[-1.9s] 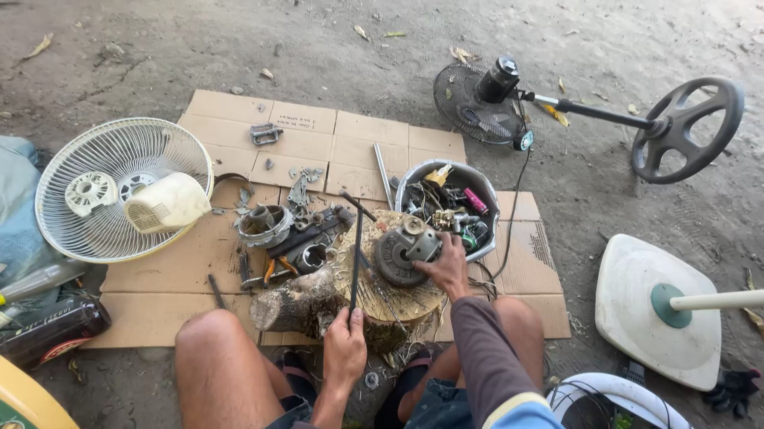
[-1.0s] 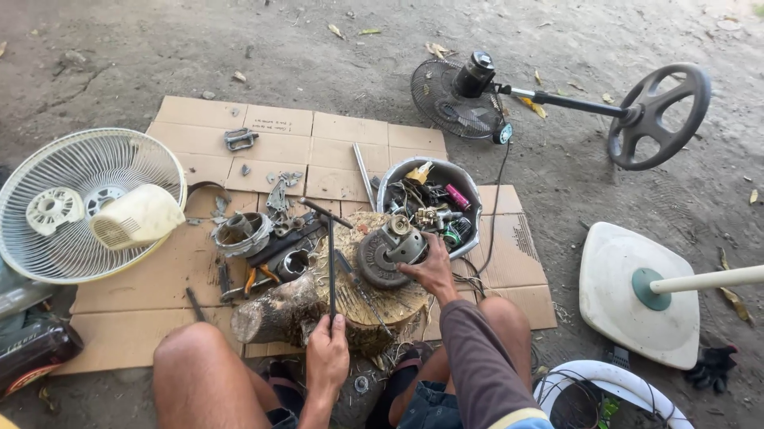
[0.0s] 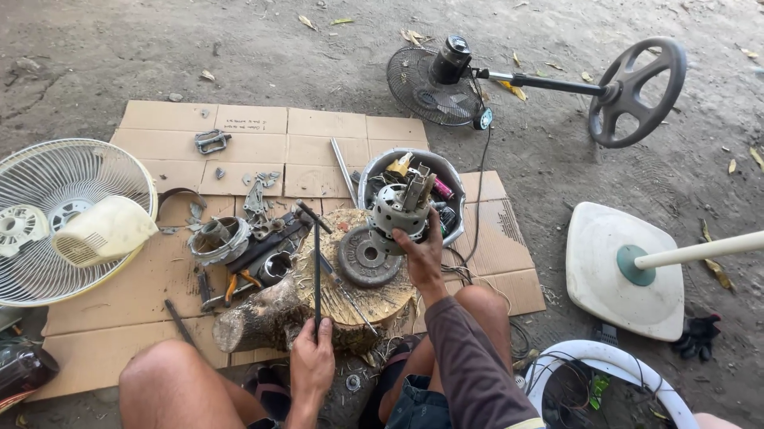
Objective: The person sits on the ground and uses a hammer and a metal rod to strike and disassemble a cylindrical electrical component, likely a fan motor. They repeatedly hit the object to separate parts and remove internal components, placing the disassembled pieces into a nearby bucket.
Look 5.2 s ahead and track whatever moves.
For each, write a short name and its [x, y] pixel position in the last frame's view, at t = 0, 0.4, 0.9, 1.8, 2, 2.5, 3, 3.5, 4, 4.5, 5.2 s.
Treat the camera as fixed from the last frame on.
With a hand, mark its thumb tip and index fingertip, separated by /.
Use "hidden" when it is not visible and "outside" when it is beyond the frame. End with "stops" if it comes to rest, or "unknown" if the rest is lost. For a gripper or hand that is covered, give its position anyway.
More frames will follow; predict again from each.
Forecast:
gray cylindrical fan motor: [401, 212] [400, 217] [409, 221] [408, 260] [408, 254] [397, 258] [406, 257] [409, 260] [411, 269] [407, 266] [402, 269]
black T-shaped metal rod: [318, 267] [316, 270] [321, 274] [341, 276] [343, 276] [341, 277] [355, 291] [352, 295] [359, 291] [351, 290] [372, 290]
left hand: [326, 323]/[323, 320] [324, 323]/[331, 327] [325, 330]/[324, 320] [331, 329]/[342, 334] [331, 331]/[341, 336] [328, 332]/[337, 340] [337, 353]/[337, 322] [338, 353]/[336, 323] [343, 350]/[343, 324] [338, 346]/[337, 321] [356, 348]/[356, 314]
right hand: [394, 236]/[415, 203] [408, 229]/[409, 205] [435, 220]/[412, 205] [429, 244]/[443, 269] [430, 238]/[436, 236] [394, 291]/[406, 235] [406, 283]/[409, 240] [404, 285]/[408, 244] [403, 293]/[414, 250] [395, 289]/[418, 250] [395, 290]/[414, 254]

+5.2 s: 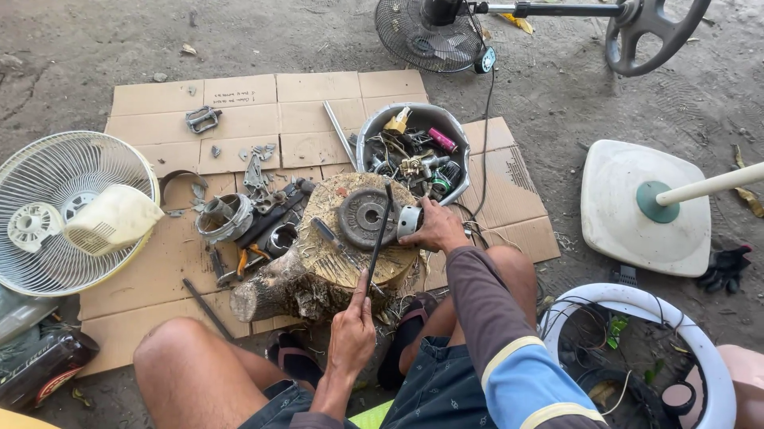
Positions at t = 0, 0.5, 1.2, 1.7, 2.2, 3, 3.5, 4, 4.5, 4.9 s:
gray cylindrical fan motor: [411, 223] [412, 223] [411, 222] [410, 223] [413, 221] [416, 223] [415, 222] [427, 192] [393, 192] [392, 195]
black T-shaped metal rod: [378, 244] [381, 242] [378, 243] [379, 230] [373, 231] [388, 243] [383, 238] [355, 217] [367, 226] [365, 264]
left hand: [367, 301]/[364, 269] [373, 298]/[367, 264] [368, 301]/[363, 269] [371, 298]/[363, 263] [367, 296]/[360, 260] [374, 305]/[367, 274] [373, 300]/[366, 267] [354, 264]/[351, 238] [366, 267]/[364, 252] [258, 256]/[256, 255]
right hand: [405, 244]/[422, 207] [407, 246]/[423, 206] [405, 245]/[425, 202] [405, 247]/[425, 202] [405, 242]/[424, 208] [409, 247]/[429, 208] [408, 244]/[428, 210] [402, 209]/[436, 179] [379, 206]/[408, 172] [389, 219]/[407, 167]

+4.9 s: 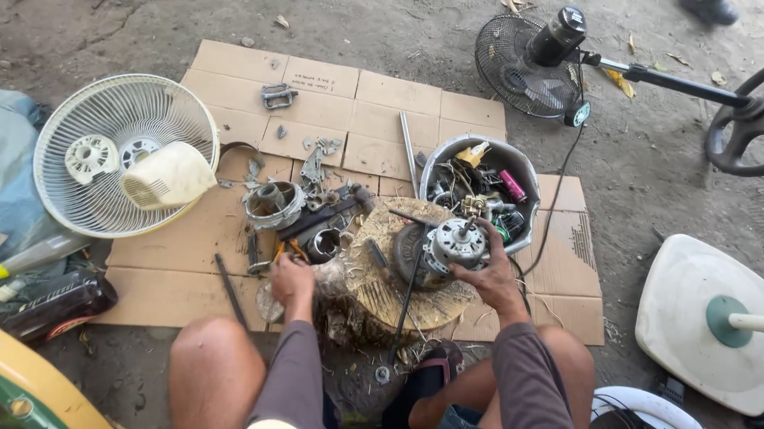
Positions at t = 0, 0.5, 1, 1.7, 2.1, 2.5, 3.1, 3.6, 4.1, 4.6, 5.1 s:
gray cylindrical fan motor: [457, 245] [457, 241] [452, 243] [451, 251] [452, 248] [448, 248] [446, 249] [442, 250] [440, 252] stops
orange and black pliers: [288, 248] [297, 251] [310, 209] [428, 272] [428, 273] [428, 273] [430, 269] [432, 274] [427, 272] [437, 282] [425, 268]
left hand: [295, 260]/[293, 258] [316, 265]/[297, 266] [303, 211]/[308, 232] [418, 307]/[426, 298] [420, 307]/[426, 298] [422, 309]/[426, 295] [429, 308]/[430, 291] [433, 308]/[419, 283] [424, 299]/[418, 279] [440, 316]/[438, 291] [423, 304]/[423, 283]
right hand: [448, 271]/[481, 220] [438, 257]/[470, 219] [433, 263]/[464, 218] [438, 281]/[458, 227] [440, 275]/[455, 224] [437, 274]/[451, 221] [439, 276]/[451, 222] [433, 279]/[451, 225] [429, 280]/[446, 227] [424, 274]/[443, 224] [421, 278]/[450, 230]

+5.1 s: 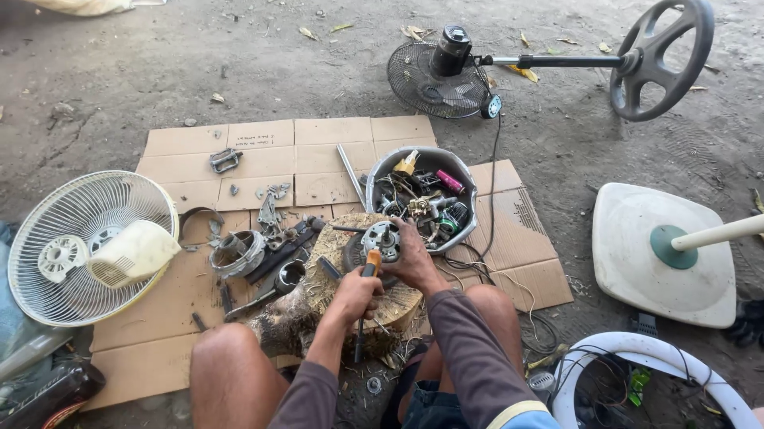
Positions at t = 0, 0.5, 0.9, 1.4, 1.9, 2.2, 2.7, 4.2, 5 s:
gray cylindrical fan motor: [382, 242] [381, 244] [384, 241] [389, 244] [386, 243] [389, 243] [399, 243] [413, 197] [413, 197]
black T-shaped metal rod: [361, 322] [361, 322] [361, 322] [361, 322] [358, 278] [343, 220] [443, 198] [298, 217] [358, 200]
orange and black pliers: [374, 259] [380, 258] [387, 251] [392, 260] [388, 256] [387, 256] [391, 256] [397, 222] [409, 247]
left hand: [379, 291]/[379, 274] [395, 285]/[388, 275] [382, 250]/[392, 272] [409, 256]/[403, 270] [360, 306]/[352, 298] [333, 261]/[332, 260] [352, 241]/[390, 203] [285, 270]/[281, 246] [363, 238]/[351, 216]
right hand: [375, 270]/[390, 221] [379, 265]/[390, 222] [399, 250]/[413, 240] [389, 289]/[391, 273] [380, 284]/[385, 283] [381, 283]/[383, 282] [388, 278]/[383, 281] [393, 242]/[401, 226] [430, 258]/[406, 206]

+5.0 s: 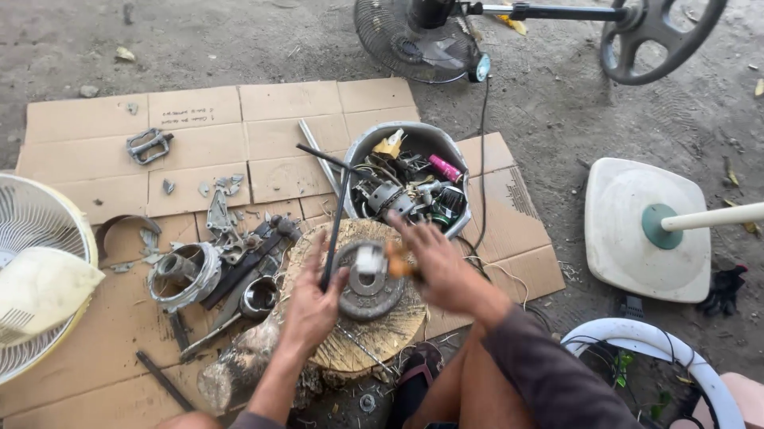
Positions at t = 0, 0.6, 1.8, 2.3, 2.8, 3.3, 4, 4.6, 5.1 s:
gray cylindrical fan motor: [393, 201] [393, 201] [393, 201] [393, 201] [393, 201] [394, 191] [416, 160] [355, 263] [354, 276]
black T-shaped metal rod: [337, 222] [353, 204] [262, 249] stops
orange and black pliers: [398, 261] [378, 300] [364, 237] [311, 250] [308, 247] [241, 262] [272, 248] [304, 267] [295, 282]
left hand: [345, 264]/[325, 230] [377, 264]/[382, 259] [342, 247]/[341, 241] [316, 257]/[317, 246] [321, 253]/[318, 232] [274, 270]/[260, 257] [298, 254]/[292, 248] [369, 283]/[329, 254] [370, 271]/[313, 259]
right hand: [422, 272]/[391, 213] [410, 289]/[366, 259] [344, 262]/[345, 238] outside/[284, 392] unknown

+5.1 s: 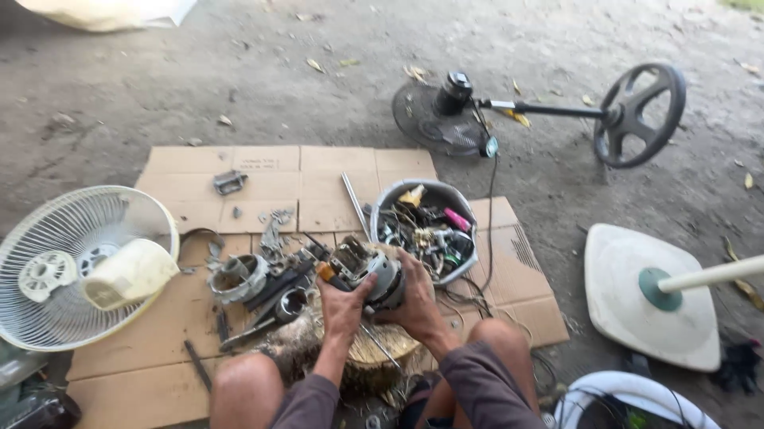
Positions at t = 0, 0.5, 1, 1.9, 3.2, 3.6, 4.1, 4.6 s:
gray cylindrical fan motor: [372, 273] [363, 255] [384, 267] [394, 260] [416, 263] [414, 266] [402, 259] [414, 253]
orange and black pliers: [326, 272] [317, 253] [358, 271] [301, 240] [328, 310] [335, 315] [341, 315] [347, 310]
left hand: [385, 266]/[341, 260] [381, 263]/[334, 250] [395, 279]/[364, 258] [331, 257]/[313, 252] [349, 326]/[322, 310] [353, 327]/[331, 309] [347, 320]/[329, 303] [349, 322]/[331, 302]
right hand: [370, 311]/[398, 245] [365, 305]/[389, 259] [373, 302]/[390, 242] [375, 282]/[409, 234] [396, 266]/[430, 248] [395, 270]/[426, 236] [380, 266]/[411, 235] [399, 252]/[440, 214]

